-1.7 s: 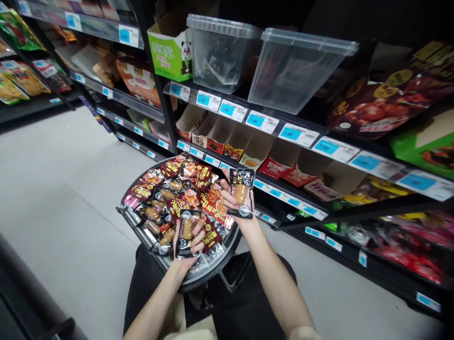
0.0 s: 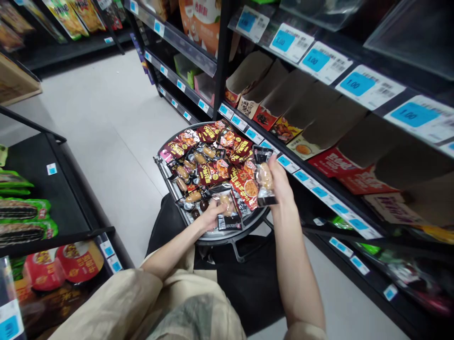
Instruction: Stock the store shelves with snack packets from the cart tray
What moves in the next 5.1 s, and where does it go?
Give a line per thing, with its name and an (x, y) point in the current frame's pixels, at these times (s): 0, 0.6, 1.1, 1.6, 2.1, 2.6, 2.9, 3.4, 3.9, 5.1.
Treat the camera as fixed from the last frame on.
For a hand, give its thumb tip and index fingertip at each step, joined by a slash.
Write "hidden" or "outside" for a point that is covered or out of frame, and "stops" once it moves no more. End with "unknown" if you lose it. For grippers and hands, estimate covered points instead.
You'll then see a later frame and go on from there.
black-edged clear sausage packet: (265, 177) (234, 192) (355, 104) hidden hidden hidden hidden hidden hidden hidden
black-edged clear sausage packet: (227, 206) (218, 203) (324, 124) hidden hidden hidden hidden hidden hidden hidden
left hand: (227, 205)/(230, 199) (214, 199)/(224, 190) unknown
right hand: (270, 154)/(259, 159) (227, 182)/(234, 183) (246, 172)/(242, 174) (241, 187)/(242, 183) (240, 187)/(241, 181) (241, 190)/(243, 183) (242, 189)/(245, 183) (250, 185)/(245, 181) (242, 186)/(241, 180) (238, 189)/(238, 184)

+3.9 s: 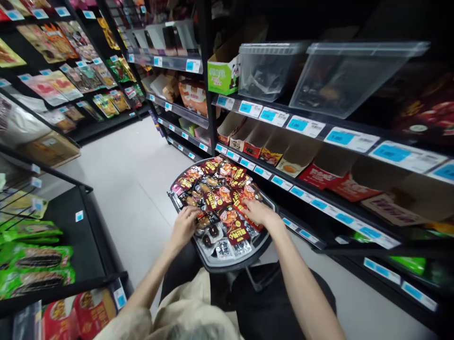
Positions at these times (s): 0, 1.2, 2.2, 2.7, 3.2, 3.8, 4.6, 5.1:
black-edged clear sausage packet: hidden hidden (223, 202) (234, 192) (261, 170) (246, 174) (243, 196) (246, 200)
black-edged clear sausage packet: hidden hidden (210, 194) (225, 190) (209, 177) (211, 179) (222, 196) (234, 183)
left hand: (190, 223)/(204, 211) (191, 208)/(202, 197) (215, 197)/(215, 178) (227, 193)/(226, 180) (210, 181)/(212, 180) (211, 182)/(212, 180) (226, 201)/(231, 196) (217, 193)/(220, 189)
right hand: (244, 209)/(244, 204) (241, 212)/(242, 207) (227, 193)/(218, 190) (230, 192)/(232, 182) (266, 174)/(261, 175) (248, 181)/(251, 178) (230, 196)/(235, 188) (239, 185)/(244, 186)

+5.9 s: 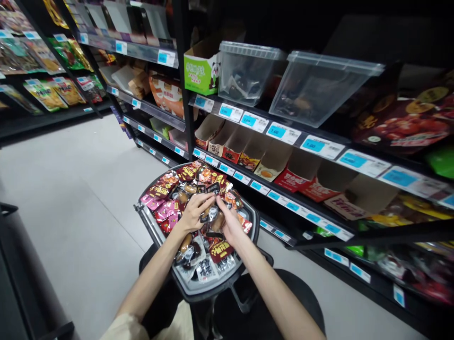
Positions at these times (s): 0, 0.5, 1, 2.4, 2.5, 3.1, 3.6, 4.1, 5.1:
black-edged clear sausage packet: (219, 219) (218, 217) hidden (223, 207) (225, 207) (224, 222) (199, 247) (237, 214) (229, 215)
black-edged clear sausage packet: (209, 210) (209, 209) hidden (206, 201) (198, 205) (197, 206) (197, 207) (205, 218) (206, 226)
left hand: (211, 218)/(215, 198) (215, 235)/(215, 195) (198, 198)/(198, 195) (201, 196)/(208, 197) (199, 193)/(207, 194) (200, 193)/(206, 192) (200, 195)/(207, 193) (210, 215)/(213, 215) (212, 221)/(215, 224)

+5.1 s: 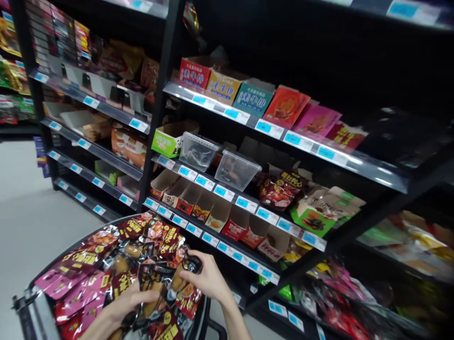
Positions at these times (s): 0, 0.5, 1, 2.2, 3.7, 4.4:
black-edged clear sausage packet: (182, 277) (259, 151) (258, 154) hidden hidden hidden
black-edged clear sausage packet: (150, 302) (152, 276) (151, 266) (146, 266) (249, 165) hidden
black-edged clear sausage packet: hidden hidden hidden (132, 290) (142, 274) (147, 273)
left hand: (161, 291)/(163, 295) (158, 269)/(159, 268) (150, 265)/(150, 262) (153, 263)/(159, 264) (155, 260)/(159, 263) (149, 251)/(162, 251)
right hand: (181, 273)/(184, 252) (264, 160)/(270, 150) (251, 158)/(252, 149) (145, 300)/(136, 296) (254, 170)/(257, 170) (154, 295)/(160, 277)

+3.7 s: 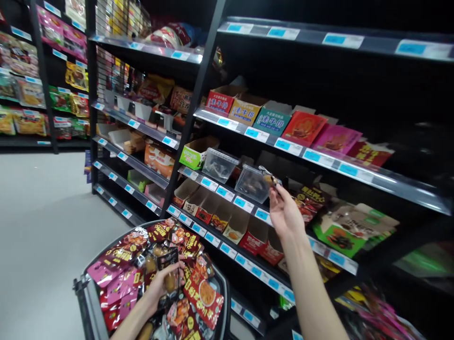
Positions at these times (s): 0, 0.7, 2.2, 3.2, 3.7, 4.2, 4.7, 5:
black-edged clear sausage packet: (170, 275) (175, 274) (181, 257) (279, 169) hidden hidden hidden hidden
left hand: (181, 263)/(183, 267) (177, 254)/(186, 255) (177, 259)/(173, 255) (179, 259)/(182, 265) unknown
right hand: (275, 184)/(278, 184) (184, 295)/(186, 279) (189, 268)/(190, 267) (286, 169)/(285, 173) (215, 288)/(217, 302) (207, 314)/outside (203, 293)/(206, 274) (197, 315)/(199, 279)

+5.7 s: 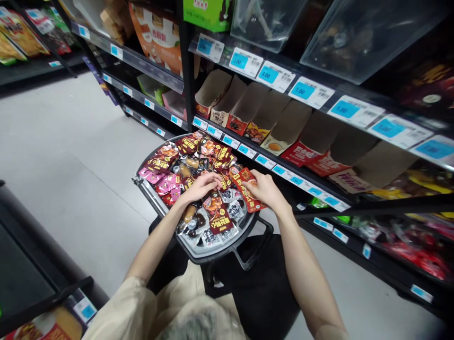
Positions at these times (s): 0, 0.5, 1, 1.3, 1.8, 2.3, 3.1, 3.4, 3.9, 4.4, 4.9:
red-orange snack pouch: (248, 189) (243, 192) (239, 189) (238, 189) (237, 190) (241, 197) stops
black-edged clear sausage packet: (189, 214) (189, 214) (181, 207) (173, 210) stops
small white braised egg packet: (199, 221) (199, 221) (199, 221) (199, 221) (200, 217) (198, 209) (213, 167) (219, 169) (225, 175) stops
small white braised egg packet: hidden hidden hidden hidden hidden hidden (233, 171) (246, 169) (244, 172) stops
left hand: (220, 183)/(222, 182) (219, 183)/(220, 182) (176, 225)/(186, 224) (187, 232)/(196, 223) (196, 235)/(207, 217) (205, 210)/(201, 199) (219, 165)/(215, 157) (219, 167)/(214, 164) (224, 169)/(221, 169) (221, 167)/(221, 169) (224, 170)/(222, 170)
right hand: (243, 182)/(244, 177) (241, 192)/(241, 184) (240, 191)/(238, 179) (240, 191)/(238, 180) (239, 192)/(237, 181) (239, 176)/(238, 172) (227, 174)/(232, 168) (243, 164)/(249, 162) (244, 164)/(248, 164) (245, 165)/(249, 163) (243, 170)/(250, 162)

